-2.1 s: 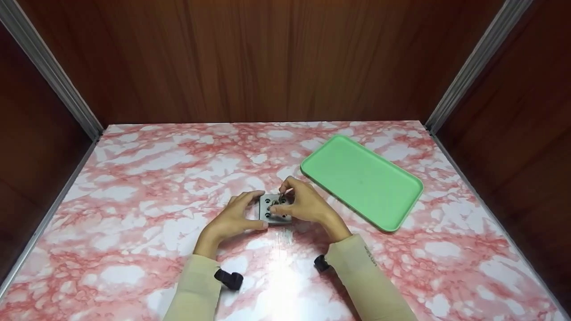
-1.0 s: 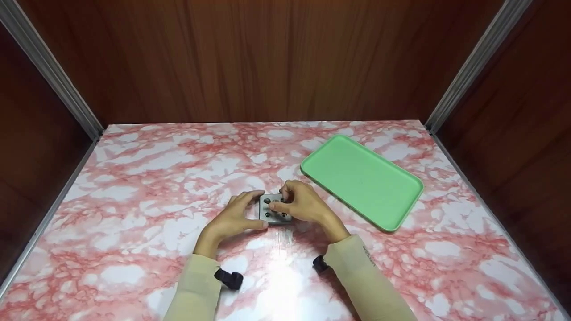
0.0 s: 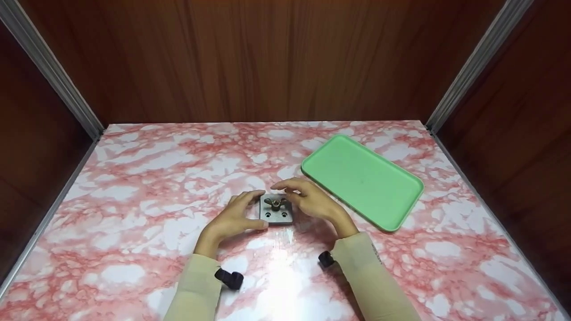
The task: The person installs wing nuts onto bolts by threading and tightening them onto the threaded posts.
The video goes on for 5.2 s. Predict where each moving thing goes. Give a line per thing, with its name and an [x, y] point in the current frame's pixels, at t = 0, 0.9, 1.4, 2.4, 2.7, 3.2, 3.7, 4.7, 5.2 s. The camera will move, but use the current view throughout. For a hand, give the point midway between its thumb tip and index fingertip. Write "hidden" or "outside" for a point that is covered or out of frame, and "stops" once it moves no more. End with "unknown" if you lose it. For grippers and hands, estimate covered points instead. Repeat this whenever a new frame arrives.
right hand: [284, 189] [283, 196] [282, 196] [281, 196] [280, 196] [281, 197] stops

